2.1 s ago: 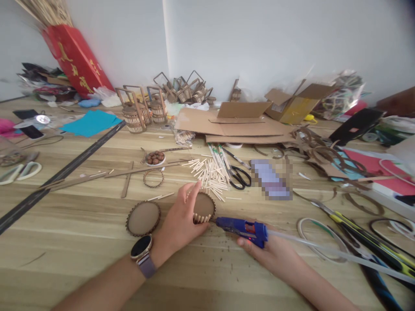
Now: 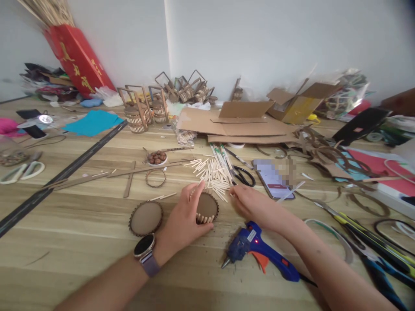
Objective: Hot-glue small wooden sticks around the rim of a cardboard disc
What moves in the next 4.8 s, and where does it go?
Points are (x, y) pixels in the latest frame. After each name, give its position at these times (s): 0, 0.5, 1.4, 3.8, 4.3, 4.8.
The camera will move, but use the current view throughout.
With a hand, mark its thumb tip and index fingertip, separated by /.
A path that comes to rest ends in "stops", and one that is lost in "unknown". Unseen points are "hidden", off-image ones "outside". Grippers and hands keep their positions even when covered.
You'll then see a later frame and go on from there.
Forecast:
blue hot glue gun: (250, 243) (250, 243) (250, 243) (250, 243) (250, 243) (259, 236)
small wooden stick: (228, 192) (215, 220) (213, 218) hidden hidden hidden
right hand: (237, 200)/(230, 201) (220, 219)/(218, 220) (217, 217)/(217, 223) unknown

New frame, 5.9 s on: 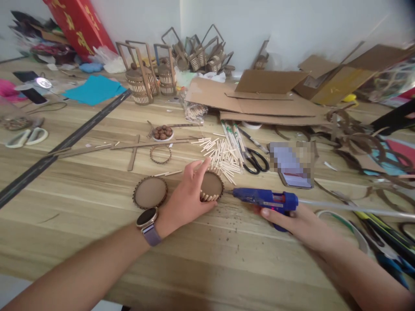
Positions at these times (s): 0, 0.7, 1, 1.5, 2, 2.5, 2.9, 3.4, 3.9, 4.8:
blue hot glue gun: (267, 200) (262, 211) (259, 211) (258, 212) (257, 213) (256, 213) (256, 213) (256, 212) (260, 203) (259, 224)
right hand: (254, 207)/(250, 206) (248, 214)/(247, 217) (246, 216)/(247, 218) (244, 216)/(244, 217) (243, 216)/(246, 221) (244, 217)/(246, 219) (243, 216)/(246, 219) (242, 216)/(245, 219) (247, 206)/(247, 210) (232, 181)/(233, 184)

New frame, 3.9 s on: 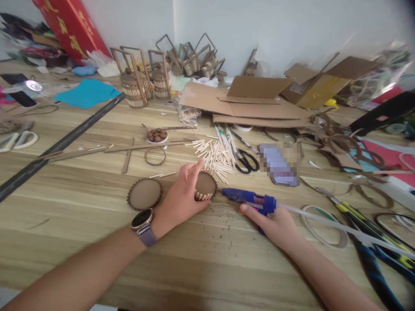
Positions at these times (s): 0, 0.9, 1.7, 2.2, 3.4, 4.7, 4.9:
blue hot glue gun: (251, 200) (250, 221) (250, 221) (250, 221) (250, 221) (250, 211) (251, 199)
small wooden stick: hidden (225, 179) (222, 191) (213, 197) (214, 197) hidden hidden
right hand: (239, 204)/(239, 208) (225, 180)/(227, 184) (224, 190)/(222, 191) (216, 197)/(215, 199) (219, 196)/(215, 198) (261, 218)/(263, 223) (265, 207)/(262, 203)

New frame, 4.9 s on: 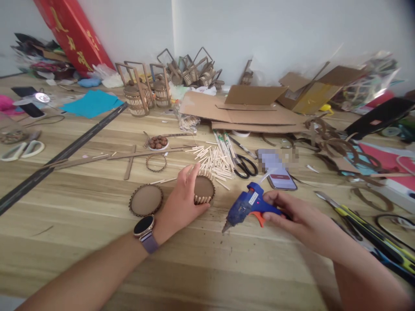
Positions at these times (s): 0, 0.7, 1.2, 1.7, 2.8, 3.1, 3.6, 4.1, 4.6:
blue hot glue gun: (250, 204) (255, 210) (244, 211) (243, 212) (242, 213) (247, 204) (252, 224) (250, 226) (250, 226)
right hand: (264, 211)/(261, 207) (240, 216)/(236, 208) (233, 216)/(233, 219) (231, 217)/(231, 218) (230, 217)/(233, 221) (235, 209)/(230, 206) (249, 216)/(264, 235) (235, 191)/(234, 192) (232, 189)/(227, 192)

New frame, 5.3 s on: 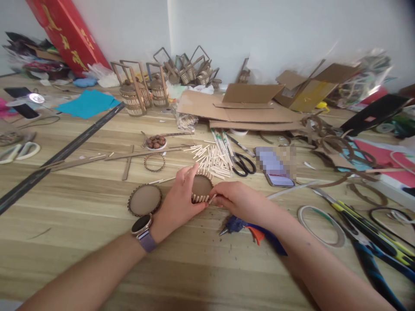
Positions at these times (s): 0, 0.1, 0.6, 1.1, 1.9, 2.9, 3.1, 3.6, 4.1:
blue hot glue gun: (246, 225) (246, 225) (246, 225) (246, 225) (246, 225) (250, 219) (250, 219) (270, 201) (249, 204)
right hand: (217, 196)/(212, 204) (217, 196)/(212, 204) (213, 196)/(211, 204) (213, 196)/(213, 205) (212, 196)/(213, 204) (268, 240)/(265, 232) (266, 235)/(265, 234) (264, 217)/(264, 218) (238, 213)/(231, 207)

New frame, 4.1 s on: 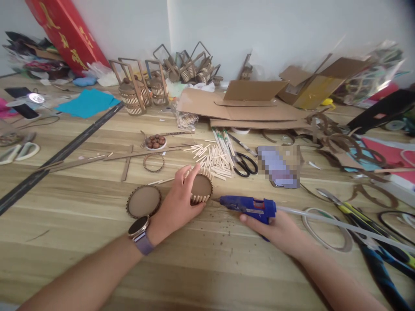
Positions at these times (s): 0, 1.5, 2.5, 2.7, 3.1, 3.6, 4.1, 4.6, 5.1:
blue hot glue gun: (252, 207) (244, 211) (252, 219) (252, 221) (248, 224) stops
small wooden stick: hidden hidden hidden hidden hidden (226, 173) (214, 197) (211, 199) (211, 199)
right hand: (239, 216)/(232, 208) (232, 215)/(229, 207) (249, 220)/(269, 240) (254, 212)/(269, 228) (232, 174)/(218, 171) (228, 171)/(223, 173) (216, 196)/(213, 197) stops

